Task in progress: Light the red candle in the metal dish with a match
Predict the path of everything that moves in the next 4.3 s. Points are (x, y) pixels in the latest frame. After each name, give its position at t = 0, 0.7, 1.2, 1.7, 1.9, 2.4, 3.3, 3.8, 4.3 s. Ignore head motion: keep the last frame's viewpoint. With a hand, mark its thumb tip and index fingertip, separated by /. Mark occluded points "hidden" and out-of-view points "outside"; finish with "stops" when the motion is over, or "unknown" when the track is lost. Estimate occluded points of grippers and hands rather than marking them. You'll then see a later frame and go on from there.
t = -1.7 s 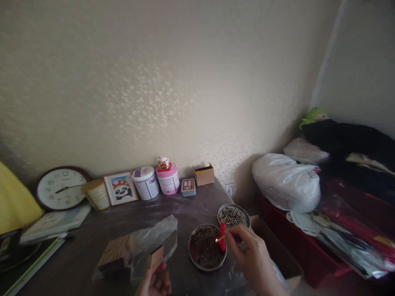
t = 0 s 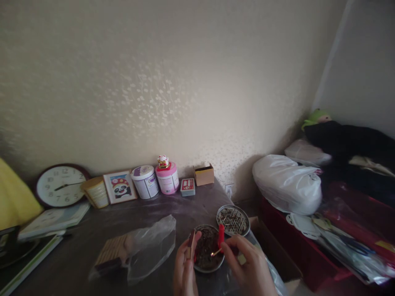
wooden match: (216, 252) (217, 253) (217, 253) (218, 252) (218, 253) (219, 247) (225, 222) stops
small brown matchbox: (192, 245) (192, 245) (192, 246) (192, 247) (192, 247) (185, 249) (163, 258) stops
left hand: (186, 258)/(190, 237) (188, 259)/(192, 239) (187, 260)/(192, 239) (188, 261)/(193, 240) (188, 261)/(193, 241) (180, 264)/(185, 241) (157, 275)/(164, 252) stops
right hand: (224, 245)/(224, 254) (224, 244)/(224, 253) (224, 243)/(224, 254) (224, 242)/(224, 253) (224, 242)/(225, 253) (224, 238)/(225, 248) (232, 218)/(230, 225) stops

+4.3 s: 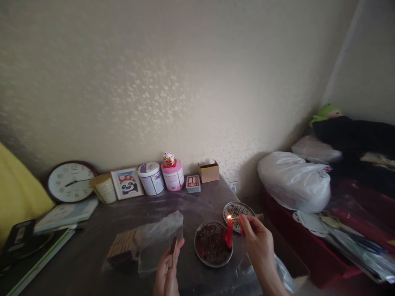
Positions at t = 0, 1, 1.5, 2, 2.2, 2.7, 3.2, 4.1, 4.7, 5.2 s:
wooden match: (234, 217) (235, 217) (233, 218) (234, 219) (234, 220) (211, 242) (204, 249) stops
small brown matchbox: (173, 252) (174, 251) (174, 251) (174, 251) (174, 251) (166, 249) (162, 251) stops
right hand: (240, 215)/(238, 222) (241, 215)/(239, 221) (239, 216)/(238, 223) (241, 216)/(238, 224) (241, 218)/(240, 228) (217, 244)/(216, 246) (212, 249)/(207, 253) (210, 249)/(207, 254) (211, 250)/(207, 254) (211, 251)/(208, 258)

